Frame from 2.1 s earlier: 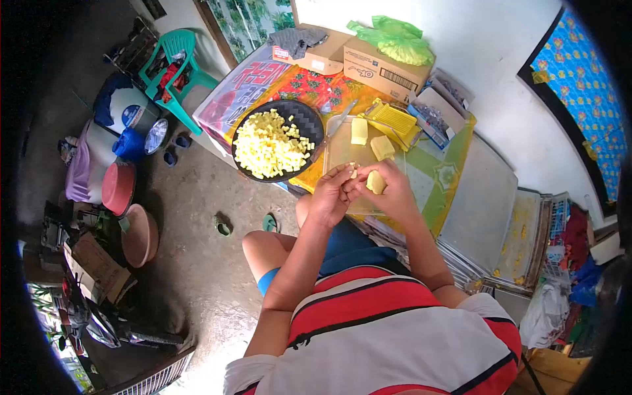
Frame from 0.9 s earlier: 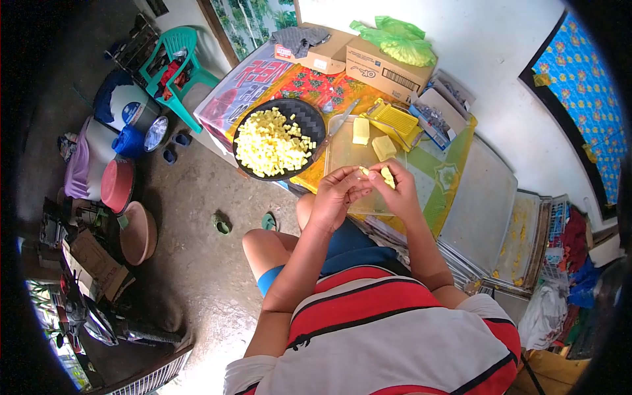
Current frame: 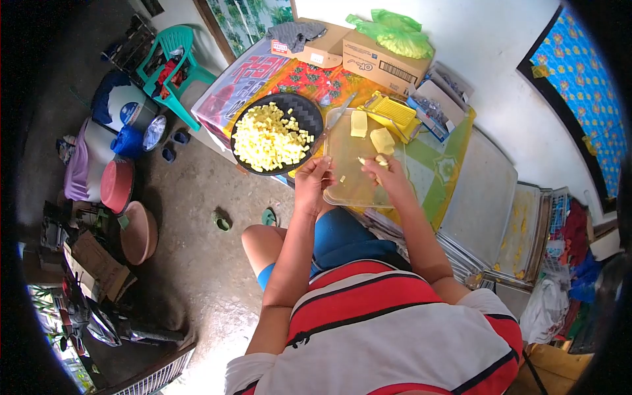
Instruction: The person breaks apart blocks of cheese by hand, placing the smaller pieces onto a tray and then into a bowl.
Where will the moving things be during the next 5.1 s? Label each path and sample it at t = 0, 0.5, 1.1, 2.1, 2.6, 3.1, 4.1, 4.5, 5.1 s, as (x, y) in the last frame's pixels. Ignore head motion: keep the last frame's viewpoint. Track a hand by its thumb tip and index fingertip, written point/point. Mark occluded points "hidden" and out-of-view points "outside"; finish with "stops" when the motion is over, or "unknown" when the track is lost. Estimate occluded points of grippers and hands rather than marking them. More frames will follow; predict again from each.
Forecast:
yellow cheese slab: (381, 163) (366, 177) (364, 177) (358, 165) (359, 164) (362, 168) (369, 160) (370, 174) (369, 176)
left hand: (326, 161)/(330, 162) (326, 170)/(330, 167) (333, 171)/(337, 174) (281, 148)/(278, 148) (347, 159)/(348, 162) (347, 162)/(350, 166) (353, 172)/(356, 176) (348, 169)/(352, 175) (344, 166)/(345, 176)
right hand: (367, 163)/(368, 161) (362, 183)/(363, 172) (363, 183)/(359, 171) (366, 156)/(355, 150) (361, 159)/(358, 146) (366, 162)/(359, 151) (373, 155)/(371, 143) (356, 180)/(355, 169) (358, 175)/(357, 167)

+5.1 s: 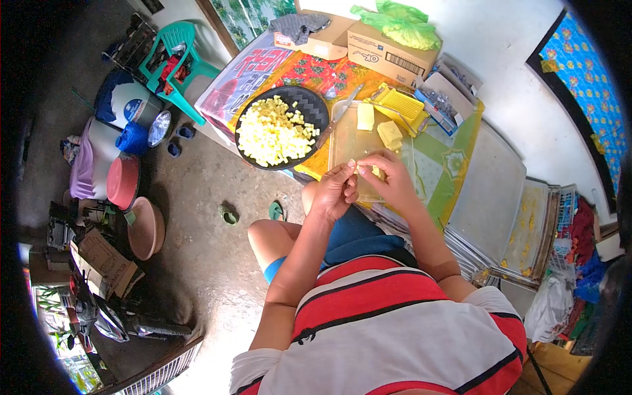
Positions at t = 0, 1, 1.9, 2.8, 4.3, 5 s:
yellow cheese slab: (376, 172) (381, 170) (363, 173) (369, 159) (358, 177) (364, 165)
left hand: (350, 161)/(352, 172) (355, 169)/(357, 174) (328, 161)/(335, 162) (341, 165)/(344, 165) (336, 163)/(339, 157) (335, 164)/(340, 160)
right hand: (364, 171)/(364, 163) (366, 171)/(364, 161) (356, 175)/(354, 165) (354, 160)/(351, 156) (345, 159)/(342, 157) (344, 172)/(343, 149)

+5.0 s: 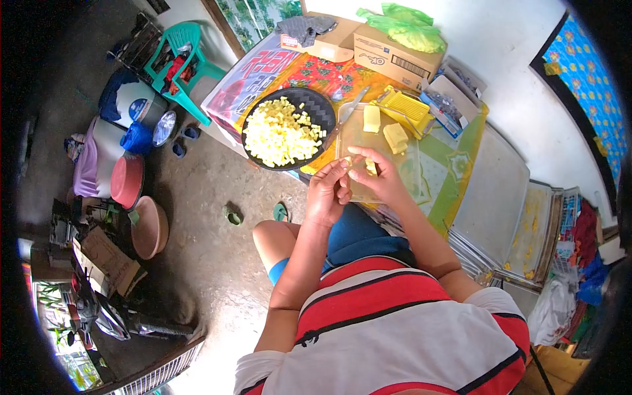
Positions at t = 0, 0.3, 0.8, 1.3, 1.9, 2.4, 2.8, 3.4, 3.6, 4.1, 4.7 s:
yellow cheese slab: (371, 166) (377, 170) (377, 167) (380, 159) (376, 156) (377, 162) (388, 166) (385, 169) (386, 169) (389, 166) (386, 171)
left hand: (343, 164)/(347, 161) (351, 167)/(355, 168) (349, 165)/(353, 169) (302, 150)/(289, 148) (373, 166)/(370, 168) (366, 171)/(368, 174) (355, 165)/(365, 165) (355, 162)/(359, 163) (352, 160)/(353, 169) (350, 159)/(357, 160) (356, 166)/(359, 167)
right hand: (352, 172)/(351, 150) (359, 174)/(357, 157) (361, 175)/(361, 149) (384, 159)/(381, 142) (379, 159)/(379, 138) (381, 161)/(376, 141) (369, 172)/(369, 152) (366, 175)/(367, 162) (366, 174)/(367, 164) (368, 171)/(370, 163) (366, 176)/(367, 165)

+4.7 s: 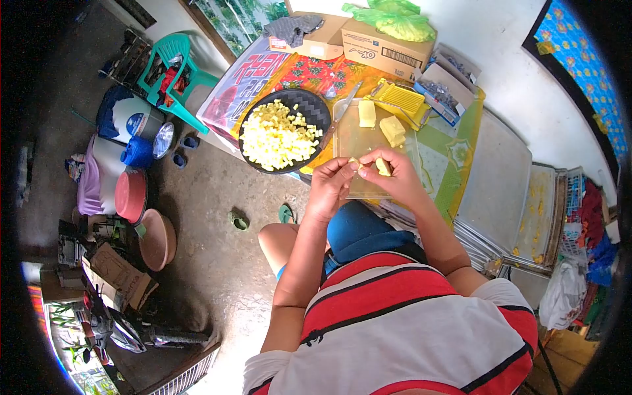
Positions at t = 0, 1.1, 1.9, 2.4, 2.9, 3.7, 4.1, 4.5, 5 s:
yellow cheese slab: (383, 167) (393, 161) (318, 129) (352, 151) (371, 155) (360, 144) (324, 127) (362, 142) (364, 166)
left hand: (352, 165)/(356, 165) (349, 165)/(356, 164) (300, 162)/(308, 160) (326, 156)/(330, 160) (341, 156)/(345, 160) (325, 158)/(334, 159) (305, 162)/(315, 161) (316, 158)/(328, 157) (328, 160)/(338, 156)
right hand: (363, 173)/(363, 163) (373, 167)/(369, 158) (309, 136)/(305, 126) (335, 160)/(329, 146) (354, 162)/(348, 148) (344, 148)/(345, 140) (311, 134)/(316, 122) (346, 147)/(345, 141) (347, 169)/(345, 162)

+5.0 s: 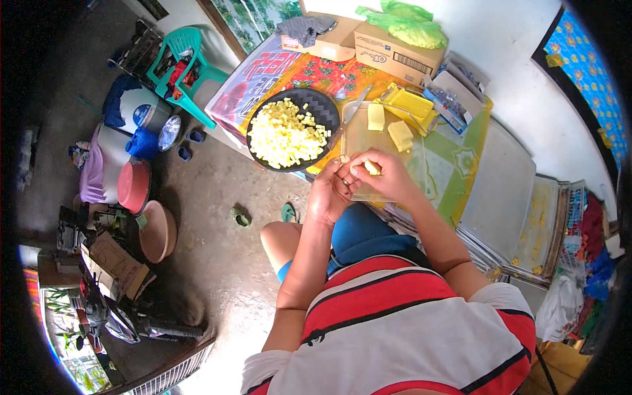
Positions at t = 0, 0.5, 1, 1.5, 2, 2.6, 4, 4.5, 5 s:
yellow cheese slab: (372, 168) (385, 160) (383, 168) (380, 177) (378, 178) (382, 177) (393, 156) (385, 159) (377, 167)
left hand: (336, 161)/(347, 157) (356, 173)/(360, 170) (347, 171)/(357, 172) (348, 169)/(359, 169) (347, 166)/(359, 170) (352, 169)/(362, 171) (324, 158)/(322, 155) (307, 155)/(300, 146) (371, 162)/(369, 157)
right hand: (355, 171)/(354, 164) (365, 168)/(362, 164) (364, 178)/(360, 168) (363, 178)/(363, 164) (361, 180)/(362, 167) (364, 180)/(362, 165) (382, 150)/(381, 138) (388, 156)/(382, 141) (377, 163)/(373, 146)

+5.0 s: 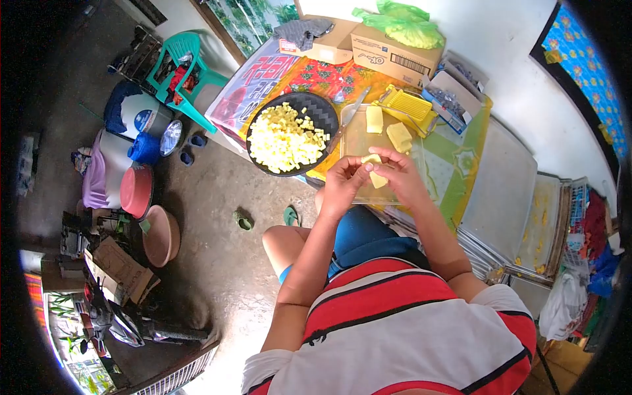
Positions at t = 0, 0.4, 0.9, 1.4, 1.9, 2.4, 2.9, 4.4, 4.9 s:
yellow cheese slab: (375, 171) (377, 171) (385, 170) (386, 172) (390, 175) (385, 176) (375, 171) (369, 168) (370, 173)
left hand: (369, 166)/(367, 161) (355, 166)/(363, 167) (351, 165)/(362, 161) (354, 166)/(364, 165) (344, 165)/(354, 165) (332, 163)/(341, 157) (303, 161)/(297, 156) (368, 170)/(368, 171) (362, 169)/(366, 177)
right hand: (375, 167)/(370, 149) (382, 164)/(371, 151) (368, 174)/(372, 160) (370, 174)/(371, 166) (382, 160)/(381, 154) (375, 162)/(375, 158) (364, 176)/(370, 168) (373, 170)/(369, 154) (373, 170)/(368, 153)

